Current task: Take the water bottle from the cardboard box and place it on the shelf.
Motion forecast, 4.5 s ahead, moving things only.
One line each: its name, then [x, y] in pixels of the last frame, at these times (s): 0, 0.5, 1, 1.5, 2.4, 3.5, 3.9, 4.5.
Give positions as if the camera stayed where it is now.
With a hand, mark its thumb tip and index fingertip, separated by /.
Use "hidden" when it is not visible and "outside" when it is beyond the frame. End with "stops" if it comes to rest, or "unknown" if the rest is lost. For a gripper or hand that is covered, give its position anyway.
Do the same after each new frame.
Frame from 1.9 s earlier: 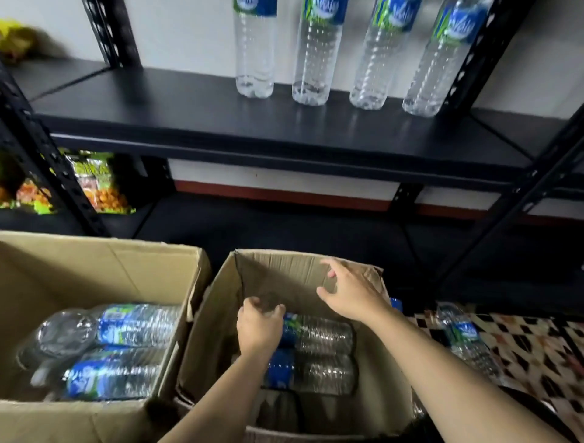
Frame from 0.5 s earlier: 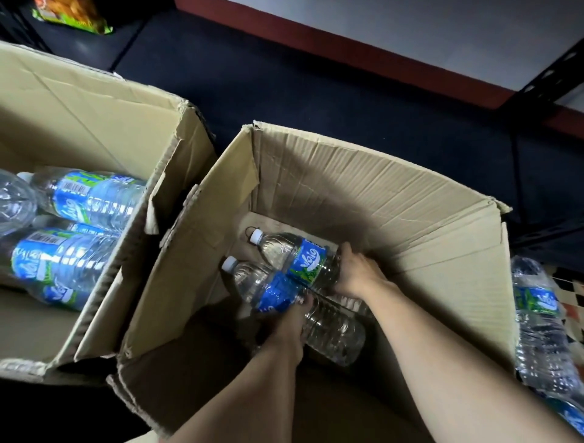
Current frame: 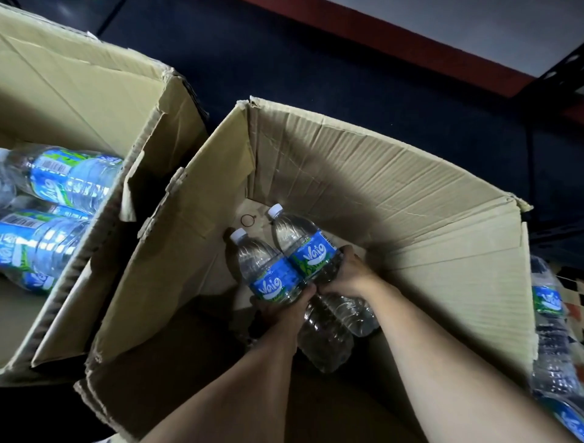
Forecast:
clear water bottle with blue label: [321, 269] [337, 265] outside hidden hidden hidden hidden hidden
clear water bottle with blue label: [288, 297] [302, 303] hidden hidden hidden hidden hidden hidden
left hand: [315, 280]/[268, 296] [329, 278]/[320, 285] [434, 316]/[324, 228] unknown
right hand: [315, 292]/[340, 254] [333, 288]/[350, 261] [446, 309]/[510, 245] unknown

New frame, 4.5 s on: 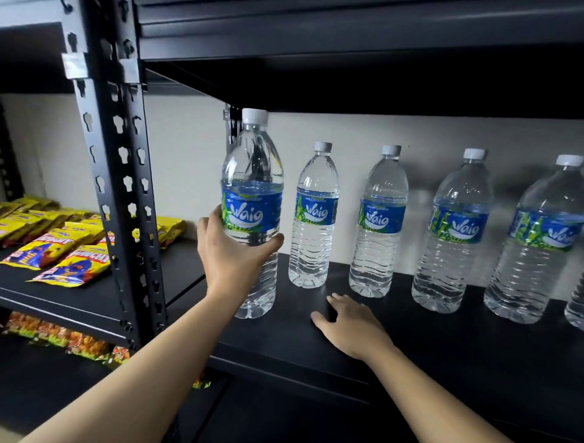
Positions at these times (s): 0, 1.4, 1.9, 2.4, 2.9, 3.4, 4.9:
clear water bottle with blue label: [252, 215] [258, 210] stops
left hand: [279, 233]/[235, 206] [274, 265]/[239, 249] [270, 272]/[244, 258] [268, 269]/[244, 260] [267, 274]/[230, 263] [253, 343]/[252, 337] outside
right hand: [313, 308]/[330, 291] [316, 307]/[336, 291] [320, 307]/[339, 292] [320, 306]/[340, 290] [323, 307]/[343, 296] [322, 333]/[328, 325] outside

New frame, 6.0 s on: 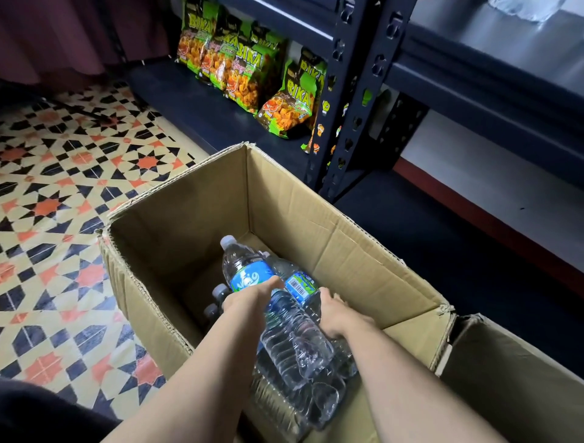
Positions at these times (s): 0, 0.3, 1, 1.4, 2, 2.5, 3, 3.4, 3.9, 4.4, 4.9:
clear water bottle with blue label: [276, 309] [261, 307] [351, 209] hidden hidden hidden hidden hidden hidden hidden hidden
clear water bottle with blue label: [310, 301] [311, 312] [485, 216] hidden hidden hidden hidden hidden hidden hidden hidden
left hand: [286, 281]/[270, 299] [277, 288]/[231, 289] [425, 234]/[356, 183] unknown
right hand: [321, 321]/[322, 294] [297, 333]/[312, 306] [428, 267]/[473, 235] unknown

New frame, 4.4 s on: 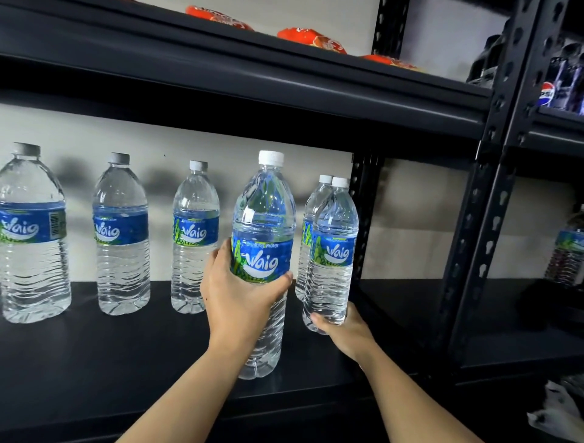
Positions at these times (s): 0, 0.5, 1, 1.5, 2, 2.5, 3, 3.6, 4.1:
clear water bottle with blue label: [262, 265] [256, 263] [258, 259] [262, 262] [275, 258] [272, 260] [272, 253] stops
left hand: [293, 273]/[255, 245] [284, 272]/[248, 245] [286, 267]/[248, 240] [289, 271]/[252, 244] [300, 266]/[266, 241] [292, 334]/[253, 298] [292, 313]/[256, 300] [288, 325]/[255, 295] [288, 327]/[253, 293]
right hand: [311, 316]/[327, 304] [315, 311]/[335, 299] [316, 308]/[337, 303] [313, 310]/[334, 302] [333, 332]/[351, 313] stops

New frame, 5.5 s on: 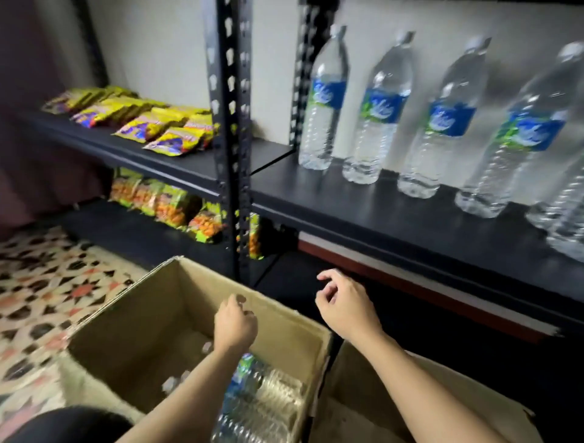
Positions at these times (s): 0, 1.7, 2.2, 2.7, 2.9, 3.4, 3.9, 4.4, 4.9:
clear water bottle with blue label: [260, 384] [236, 382] [236, 378] [237, 377] [239, 360] [299, 255] [518, 141] [559, 157] [547, 155]
clear water bottle with blue label: [245, 429] outside outside outside [199, 398] [236, 271] [399, 158] [472, 110] [468, 118]
left hand: [244, 315]/[242, 304] [229, 422]/outside unknown
right hand: [320, 292]/[317, 279] [228, 413]/[250, 362] [237, 405]/[252, 357] [233, 398]/[250, 363] [233, 376]/[252, 346] [271, 283]/[305, 254] [430, 180]/[484, 152] [499, 165]/[563, 160] [475, 212]/[521, 200]

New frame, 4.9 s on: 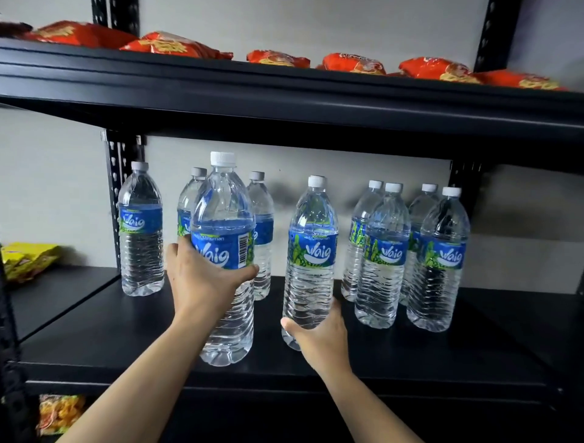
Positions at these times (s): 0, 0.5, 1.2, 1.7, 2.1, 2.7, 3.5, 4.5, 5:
clear water bottle with blue label: [310, 263] [312, 254] stops
clear water bottle with blue label: [223, 259] [228, 263] [233, 265] [243, 255] [247, 254] [251, 249] [253, 249] [256, 250] [250, 251]
left hand: [257, 263]/[206, 240] [262, 268]/[210, 245] [266, 268]/[215, 248] [270, 257]/[222, 234] [265, 306]/[224, 260] [264, 302]/[227, 276] [265, 317]/[241, 296] [268, 320]/[239, 297] [197, 379]/[207, 361]
right hand: [284, 318]/[318, 293] [281, 303]/[311, 294] [292, 320]/[317, 308] [295, 321]/[323, 309] [294, 320]/[323, 307] [292, 316]/[323, 296] [294, 316]/[322, 301] [294, 316]/[328, 297] [281, 349]/[302, 333]

